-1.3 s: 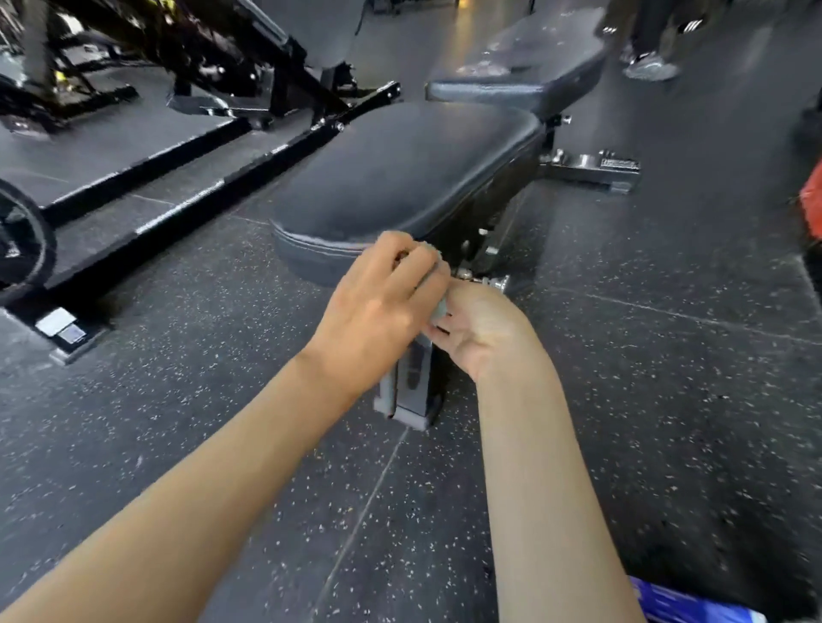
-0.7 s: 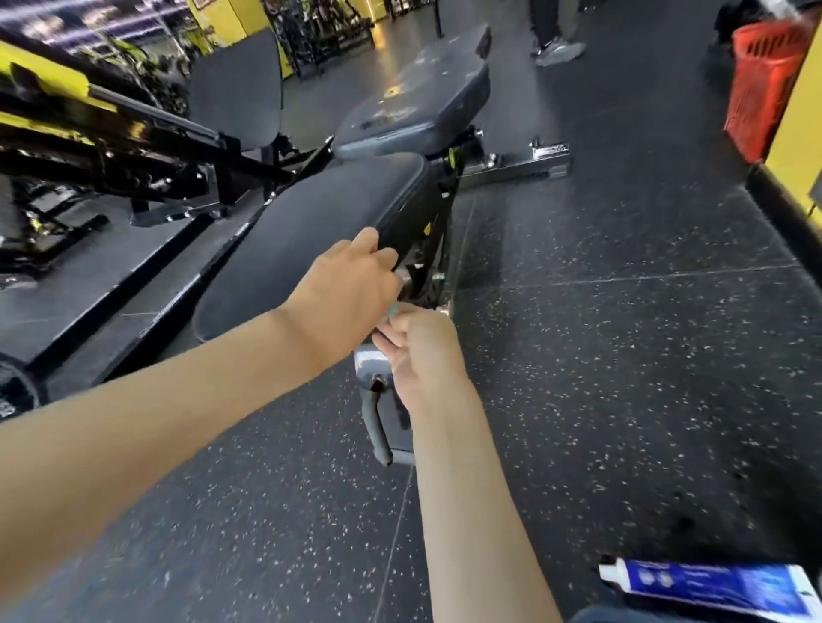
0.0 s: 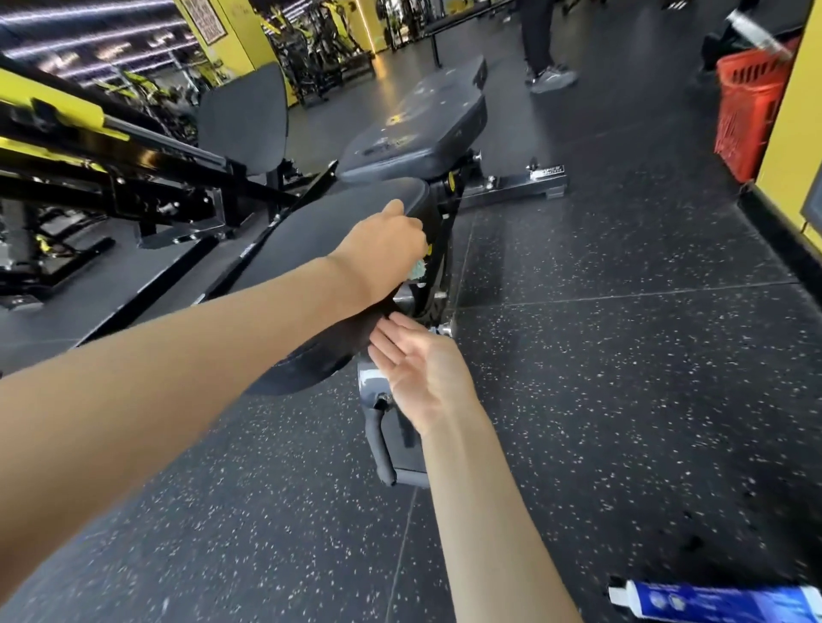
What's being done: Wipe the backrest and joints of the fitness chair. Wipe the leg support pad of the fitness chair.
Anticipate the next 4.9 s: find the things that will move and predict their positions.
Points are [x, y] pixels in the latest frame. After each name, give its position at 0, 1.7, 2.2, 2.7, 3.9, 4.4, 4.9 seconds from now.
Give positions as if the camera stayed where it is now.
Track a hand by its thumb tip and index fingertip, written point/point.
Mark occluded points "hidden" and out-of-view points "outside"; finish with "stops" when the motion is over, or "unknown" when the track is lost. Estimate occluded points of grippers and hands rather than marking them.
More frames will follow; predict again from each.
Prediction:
green scouring cloth: [419, 268] hidden hidden [312, 338] [415, 197] [424, 164] [308, 195]
left hand: [396, 242]/[416, 248] [368, 305]/[387, 315] unknown
right hand: [390, 336]/[386, 320] [384, 341]/[368, 328] unknown

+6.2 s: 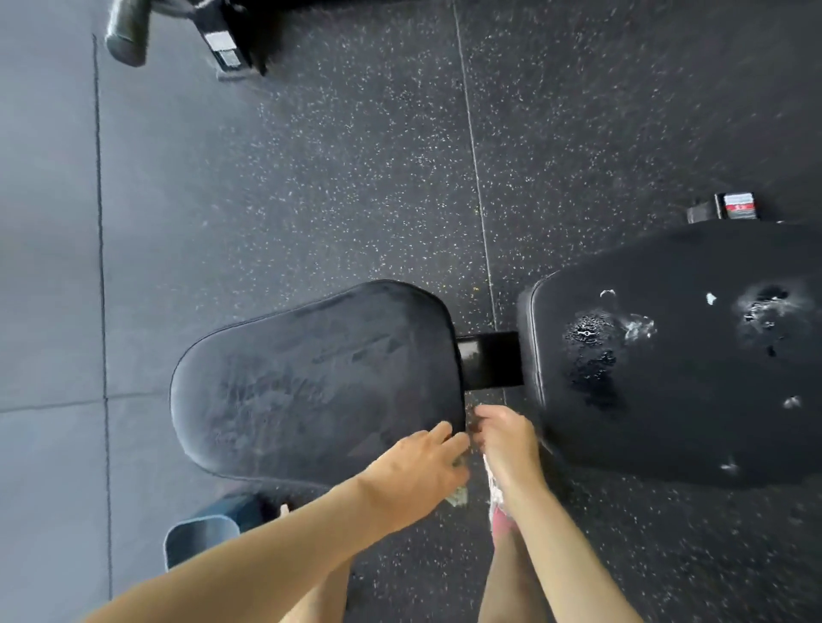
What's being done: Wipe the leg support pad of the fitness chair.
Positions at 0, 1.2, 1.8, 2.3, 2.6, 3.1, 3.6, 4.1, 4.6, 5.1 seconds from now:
green scouring cloth: [457, 495] [382, 501] [340, 491] [319, 488] [353, 512] [390, 480] [439, 472] [353, 447] [379, 452] [454, 428]
left hand: [429, 481]/[455, 474] [404, 512]/[367, 495] [356, 498]/[326, 490] [337, 491]/[308, 487] [372, 517]/[336, 508] [352, 506]/[376, 472] [418, 504]/[429, 461] [347, 486]/[340, 448] [370, 485]/[369, 445] [438, 460]/[440, 427]
right hand: [482, 433]/[458, 418] [408, 465]/[378, 429] [382, 478]/[348, 457] [377, 473]/[340, 451] [378, 470]/[341, 447] [418, 435]/[388, 410] [464, 414]/[427, 396] [445, 429]/[414, 396] [448, 414]/[429, 392] [467, 400]/[435, 383]

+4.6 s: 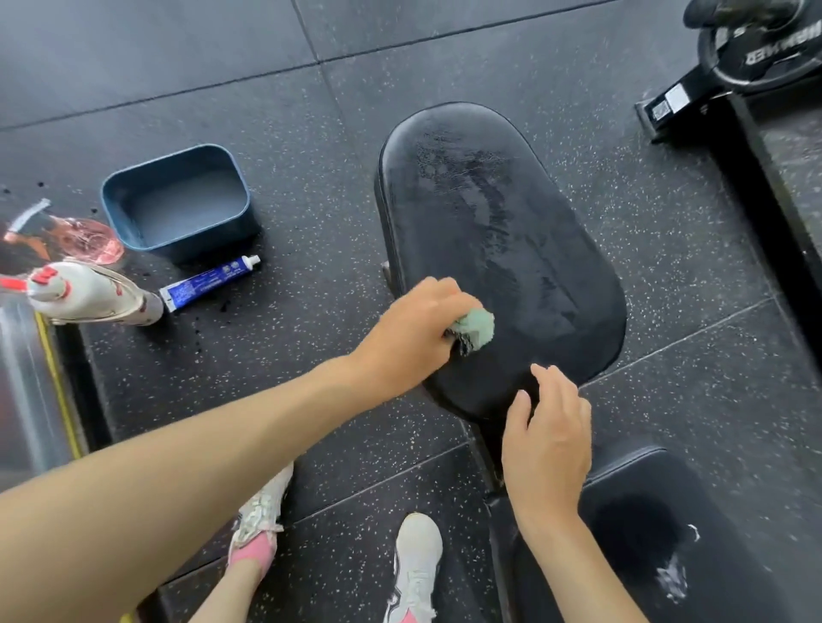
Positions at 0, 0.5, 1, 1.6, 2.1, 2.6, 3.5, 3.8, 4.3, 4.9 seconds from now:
green scouring cloth: [471, 329] [521, 404] [490, 479] [426, 385] [437, 413] [413, 387] [389, 377] [450, 433] [406, 396] [390, 322]
left hand: [432, 329]/[474, 316] [478, 398]/[510, 389] [443, 474]/[487, 464] [412, 420]/[414, 377] [436, 431]/[425, 398] [408, 408]/[403, 375] [397, 400]/[388, 370] [438, 454]/[443, 428] [413, 428]/[411, 398] [385, 355]/[392, 303]
right hand: [525, 394]/[536, 367] [548, 411]/[549, 370] [567, 426]/[550, 382] [531, 431]/[517, 383] [491, 400]/[484, 361] [489, 403]/[482, 363] [499, 384]/[484, 364] [498, 379]/[493, 370] [524, 384]/[496, 358] [541, 363]/[510, 321]

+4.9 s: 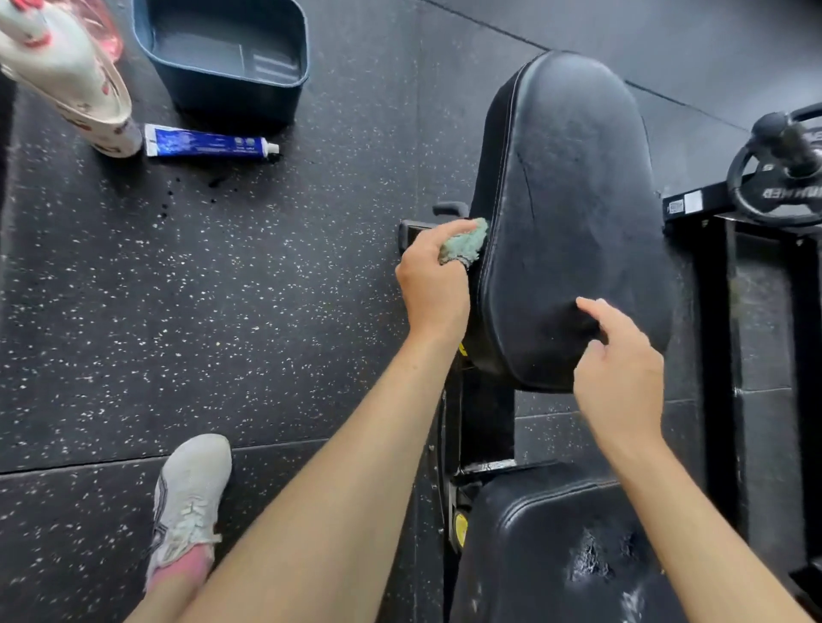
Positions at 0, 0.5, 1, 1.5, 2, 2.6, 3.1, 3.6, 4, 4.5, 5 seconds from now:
green scouring cloth: [465, 244] [575, 318] [575, 336] [616, 294] [609, 156] [627, 127] [627, 74] [662, 373] [671, 341] [580, 358] [520, 330]
left hand: [441, 279]/[479, 223] [525, 312]/[566, 303] [529, 343]/[575, 321] [575, 306]/[615, 285] [585, 156]/[610, 130] [600, 127]/[619, 113] [603, 61]/[624, 50] [633, 351]/[650, 369] [654, 309]/[676, 342] [564, 319]/[581, 365] [516, 301]/[523, 342]
right hand: [600, 348]/[581, 297] [589, 418]/[583, 355] [617, 415]/[626, 393] [678, 362]/[671, 331] [672, 373]/[652, 353] [688, 312]/[691, 304] [699, 319]/[680, 329] [740, 348]/[680, 338] [699, 383]/[650, 366] [687, 379]/[661, 368] [660, 398]/[638, 398]

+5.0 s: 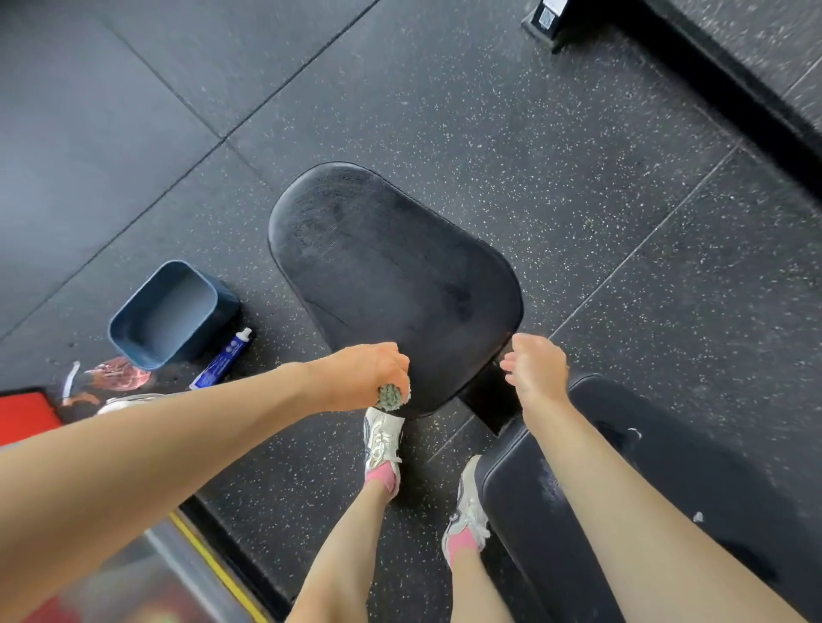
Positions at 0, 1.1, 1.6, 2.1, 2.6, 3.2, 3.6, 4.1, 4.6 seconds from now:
green scouring cloth: [390, 396] [533, 380] [465, 410] [518, 415] [526, 430] [566, 477] [579, 479] [566, 465] [595, 513]
left hand: [373, 384]/[400, 398] [516, 358]/[526, 353] [444, 365]/[463, 373] [522, 415]/[508, 420] [530, 396]/[522, 384] [523, 483]/[565, 508] [569, 470]/[544, 420] [547, 488]/[552, 401] [602, 502]/[644, 416]
right hand: [517, 348]/[502, 361] [545, 381]/[566, 332] [479, 384]/[488, 389] [555, 384]/[547, 392] [547, 452]/[566, 385] [577, 474]/[581, 457] [607, 492]/[599, 478] [599, 501]/[602, 451] [576, 511]/[598, 463]

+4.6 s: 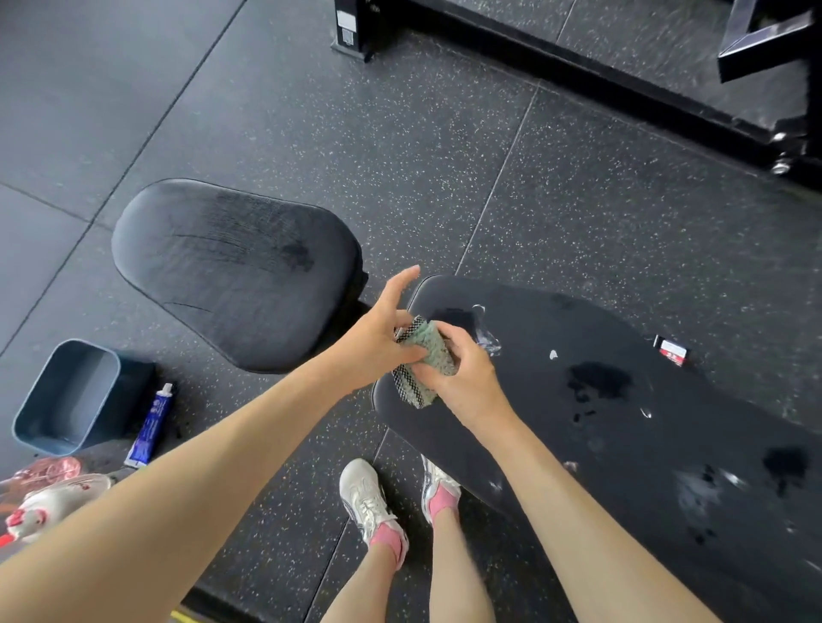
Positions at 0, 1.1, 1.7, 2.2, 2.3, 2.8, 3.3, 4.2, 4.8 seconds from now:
green scouring cloth: [425, 360] [439, 264] [488, 290] [465, 280] [451, 272] [476, 309] [423, 295] [447, 286] [434, 328]
left hand: [426, 348]/[425, 266] [425, 282]/[424, 275] [466, 323]/[477, 291] [447, 312]/[458, 283] [440, 306]/[444, 278] [447, 332]/[468, 303] [417, 327]/[419, 298] [424, 307]/[432, 281] [413, 352]/[426, 322]
right hand: [405, 362]/[423, 326] [536, 338]/[539, 294] [522, 340]/[529, 279] [523, 340]/[530, 277] [523, 340]/[530, 277] [524, 341]/[529, 279] stops

